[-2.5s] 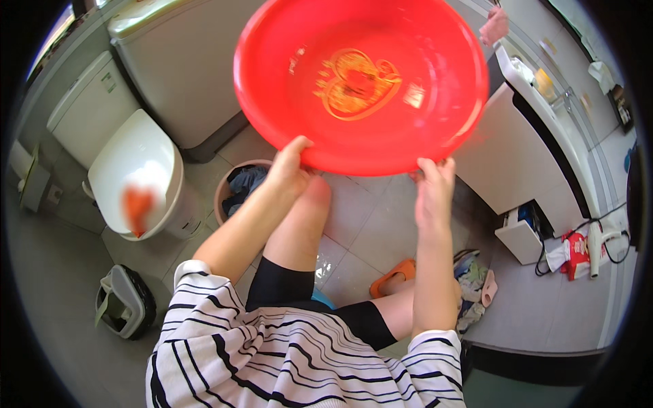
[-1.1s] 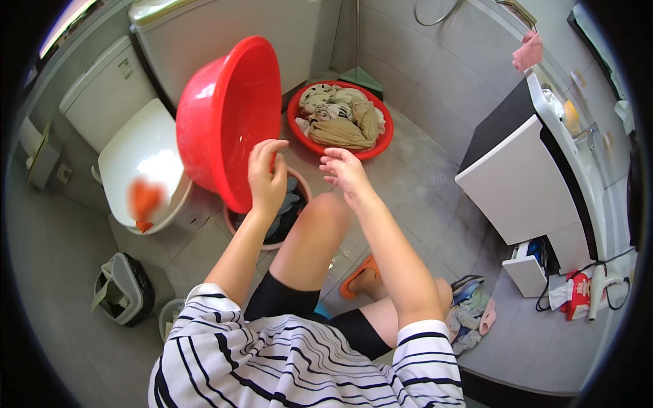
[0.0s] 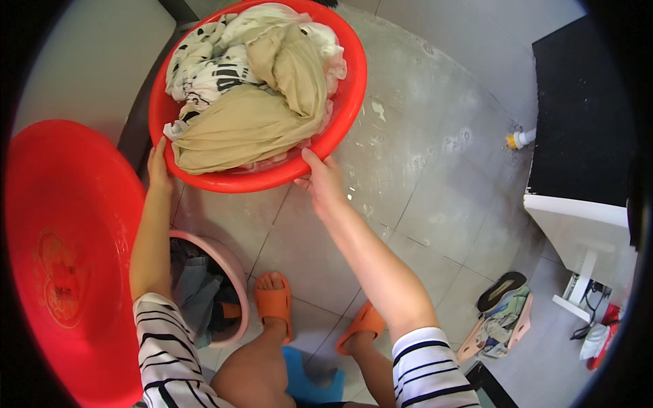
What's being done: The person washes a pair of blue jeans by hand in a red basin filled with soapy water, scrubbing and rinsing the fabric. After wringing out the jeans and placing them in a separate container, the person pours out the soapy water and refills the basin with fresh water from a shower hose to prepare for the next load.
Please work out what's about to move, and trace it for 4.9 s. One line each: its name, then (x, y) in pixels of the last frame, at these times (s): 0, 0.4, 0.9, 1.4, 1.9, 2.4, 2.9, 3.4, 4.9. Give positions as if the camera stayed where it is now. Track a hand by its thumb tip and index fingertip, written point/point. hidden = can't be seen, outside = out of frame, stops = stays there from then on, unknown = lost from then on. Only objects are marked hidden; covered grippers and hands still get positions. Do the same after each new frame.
red basin with gold heart print: (71, 265) (71, 265) (71, 265) (71, 265) (71, 265) (71, 265) (71, 265) (71, 265) (48, 87)
red basin of light-colored laundry: (257, 94) (259, 101) (331, 148) (370, 180) (360, 161) (348, 159) (345, 158) (361, 147) (361, 147)
white garment with black hearts: (189, 56) (187, 53) (236, 92) (284, 121) (276, 133) (274, 151) (276, 172) (276, 166) (276, 166)
left hand: (162, 137)/(167, 136) (153, 122)/(152, 124) (196, 179)/(200, 179) (270, 254)/(273, 251) (318, 270)/(342, 297) (241, 143)/(250, 147) (249, 195)/(259, 199) (182, 186)/(190, 168) (33, 129)/(33, 124)
right hand: (308, 148)/(306, 148) (304, 157)/(304, 154) (400, 223)/(398, 220) (459, 224)/(458, 223) (480, 180)/(482, 184) (449, 231)/(450, 228) (468, 204)/(469, 201) (459, 224)/(476, 205) (172, 138)/(188, 158)

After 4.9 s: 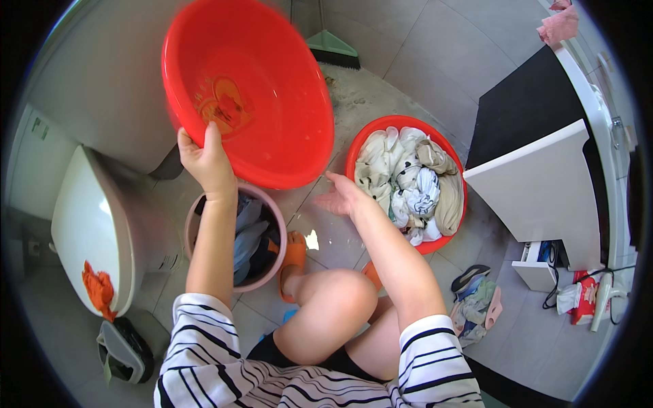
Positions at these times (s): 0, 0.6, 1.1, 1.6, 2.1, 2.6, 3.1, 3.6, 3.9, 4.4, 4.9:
red basin with gold heart print: (245, 94) (290, 130) (299, 121) stops
left hand: (211, 124)/(204, 118) (245, 160)/(242, 157) (253, 152)/(250, 156) (344, 140)/(346, 140) (365, 122)/(367, 128) (438, 46)/(435, 58) outside unknown
right hand: (323, 171)/(319, 184) (329, 167)/(328, 167) (352, 180)/(337, 180) (402, 141)/(386, 137) (421, 115)/(412, 110) (478, 40)/(460, 43) outside unknown

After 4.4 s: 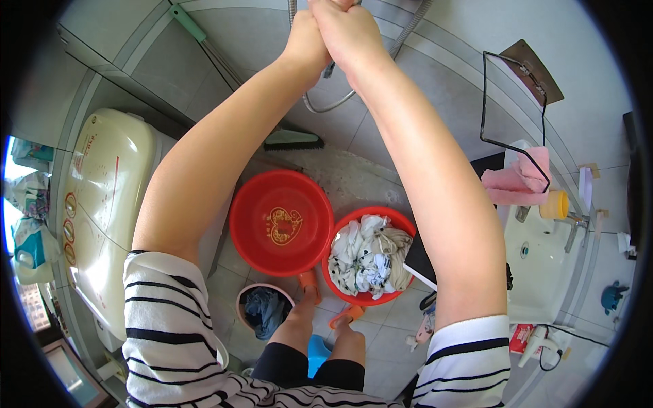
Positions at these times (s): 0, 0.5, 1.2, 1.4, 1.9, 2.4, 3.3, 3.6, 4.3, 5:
left hand: outside/(357, 22) (350, 5)/(354, 24) (341, 21)/(346, 34) (308, 115)/(314, 126) (264, 262)/(252, 262) (265, 270)/(262, 272) (327, 293)/(315, 284) (344, 300)/(341, 293) (346, 301)/(348, 293) (355, 319)/(357, 309)
right hand: (313, 1)/(328, 18) (315, 2)/(327, 18) (311, 9)/(320, 26) (331, 95)/(342, 85) (323, 246)/(326, 242) (323, 249)/(323, 240) (350, 281)/(354, 272) (365, 286)/(369, 281) (373, 298)/(365, 293) (370, 307)/(365, 300)

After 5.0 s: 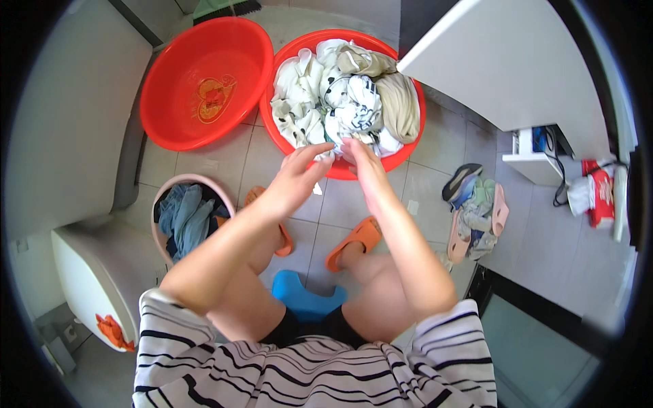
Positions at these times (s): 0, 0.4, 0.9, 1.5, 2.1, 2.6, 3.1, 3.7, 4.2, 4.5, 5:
white garment with black hearts: (299, 126) (299, 126) (299, 126) (299, 126) (299, 126) (299, 126) (307, 134) (315, 137) (337, 115) (329, 128) (316, 142)
left hand: (325, 161)/(327, 148) (316, 205)/(314, 194) (312, 175)/(309, 165) (231, 135)/(218, 109) (231, 132)/(234, 115) (233, 127)/(235, 110) (303, 140)/(305, 114) (313, 127)/(311, 115) (310, 108)/(310, 107) (322, 129)/(320, 108) (313, 126)/(313, 122)
right hand: (356, 141)/(343, 140) (328, 179)/(323, 174) (321, 150)/(320, 135) (300, 147)/(303, 136) (277, 155)/(280, 118) (275, 153)/(279, 116) (323, 147)/(325, 126) (333, 141)/(329, 127) (357, 115)/(352, 110) (339, 129)/(345, 118) (325, 125)/(327, 126)

